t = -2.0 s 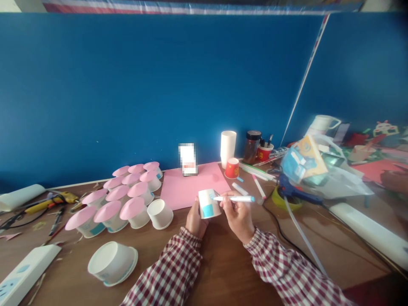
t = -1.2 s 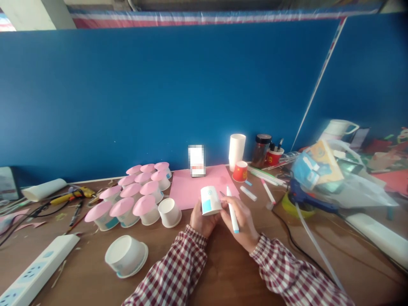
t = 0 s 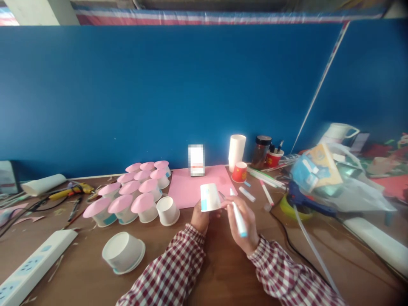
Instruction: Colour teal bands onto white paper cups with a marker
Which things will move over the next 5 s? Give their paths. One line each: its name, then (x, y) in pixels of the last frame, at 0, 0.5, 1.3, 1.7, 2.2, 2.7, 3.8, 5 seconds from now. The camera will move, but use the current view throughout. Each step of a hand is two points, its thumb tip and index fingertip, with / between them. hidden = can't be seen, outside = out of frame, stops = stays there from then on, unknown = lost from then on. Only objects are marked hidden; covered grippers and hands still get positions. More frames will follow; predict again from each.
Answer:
white marker with teal end: (238, 217) (241, 209) (237, 213) (236, 212) (236, 212) (235, 210) (237, 210) (239, 208)
left hand: (217, 199)/(218, 199) (217, 201)/(216, 204) stops
right hand: (229, 207)/(224, 201) (229, 208)/(224, 208) (224, 212)/(222, 212) (224, 212)/(221, 212) (224, 212)/(222, 212) (225, 210)/(222, 213) (226, 210)/(223, 211) (227, 208)/(225, 210)

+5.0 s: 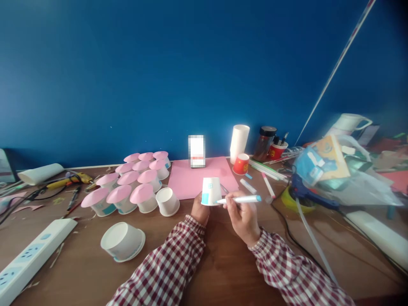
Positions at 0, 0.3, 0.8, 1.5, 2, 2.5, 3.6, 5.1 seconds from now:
white marker with teal end: (240, 200) (240, 200) (241, 199) (243, 196) (242, 196) (244, 195) (246, 197) (118, 236)
white paper cup with teal patch: (211, 191) (211, 191) (210, 191) (209, 190) (207, 190) (207, 190) (210, 193) (116, 245)
left hand: (218, 194)/(216, 198) (218, 193)/(217, 195) (218, 191)/(217, 193) (219, 192)/(217, 192) (218, 193)/(217, 191) (219, 194)/(218, 192) (219, 193)/(223, 195) (232, 207)/(234, 204)
right hand: (229, 199)/(226, 202) (229, 199)/(226, 201) (229, 198)/(227, 200) (232, 195)/(229, 198) (231, 194)/(229, 198) (233, 193)/(230, 198) (234, 187)/(233, 185) (97, 262)/(99, 231)

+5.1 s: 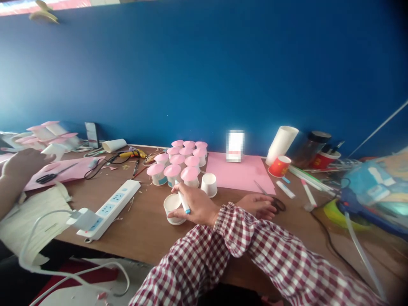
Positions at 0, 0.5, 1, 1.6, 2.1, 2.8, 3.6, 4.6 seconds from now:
white marker with teal end: (183, 200) (223, 173) (266, 172) (290, 192) (301, 192) (296, 192) (285, 193) (286, 192)
plain white paper cup: (209, 184) (209, 184) (241, 165) (264, 183) (273, 183) (267, 184) (254, 189) (255, 185)
plain white paper cup: hidden hidden hidden (254, 183) (246, 182) (209, 189) stops
right hand: (171, 214)/(171, 193) (211, 177)/(212, 168) (251, 170)/(258, 158) (273, 187)/(281, 178) (288, 184)/(296, 178) (281, 187)/(290, 179) (269, 191)/(275, 182) (271, 188)/(277, 177)

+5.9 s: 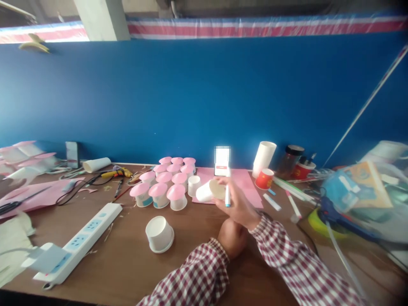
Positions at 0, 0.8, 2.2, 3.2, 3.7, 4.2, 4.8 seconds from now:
white marker with teal end: (228, 193) (256, 206) (263, 201) (272, 199) stops
plain white paper cup: (209, 191) (232, 195) (241, 200) (251, 198) stops
left hand: (248, 227)/(254, 224) (225, 191)/(236, 191) (232, 194)/(245, 195) (243, 204)/(245, 208) (250, 208)/(250, 212) (247, 206)/(246, 211) (244, 207)/(244, 210)
right hand: (216, 198)/(218, 184) (244, 205)/(246, 198) (249, 198)/(257, 196) (255, 193)/(268, 191) (254, 195)/(267, 191) stops

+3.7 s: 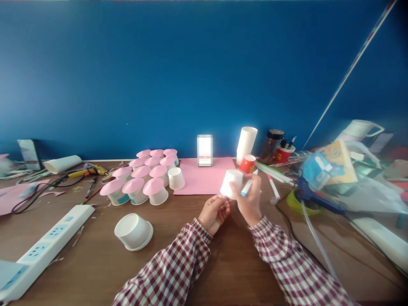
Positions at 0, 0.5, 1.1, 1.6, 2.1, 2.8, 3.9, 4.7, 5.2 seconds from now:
left hand: (229, 195)/(229, 199) (226, 193)/(226, 198) (224, 195)/(223, 198) (224, 196)/(226, 199) (227, 197)/(227, 200) (232, 199)/(230, 201) (227, 195)/(224, 199) (218, 192)/(220, 195) (222, 192)/(222, 195)
right hand: (232, 182)/(245, 177) (232, 183)/(244, 177) (230, 185)/(242, 178) (232, 184)/(243, 178) (229, 186)/(242, 180) (230, 185)/(243, 179) (226, 190)/(237, 182) (231, 185)/(243, 179) (234, 182)/(246, 177)

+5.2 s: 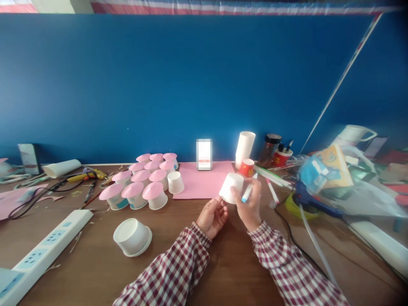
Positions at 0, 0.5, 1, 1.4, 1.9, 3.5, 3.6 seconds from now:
white marker with teal end: (249, 190) (250, 190) (249, 189) (239, 194) (236, 196) stops
plain white paper cup: (231, 188) (232, 187) (231, 188) (223, 196) (220, 197) (216, 197) (216, 197)
left hand: (221, 196)/(221, 199) (226, 197)/(225, 201) (224, 196)/(225, 203) (209, 188)/(220, 185) (212, 192)/(221, 189) (211, 189)/(217, 187) (212, 189)/(217, 187)
right hand: (233, 186)/(245, 181) (234, 186)/(246, 181) (234, 186)/(245, 180) (226, 194)/(232, 185) (221, 197)/(228, 184) (223, 194)/(226, 185) (223, 194)/(226, 185)

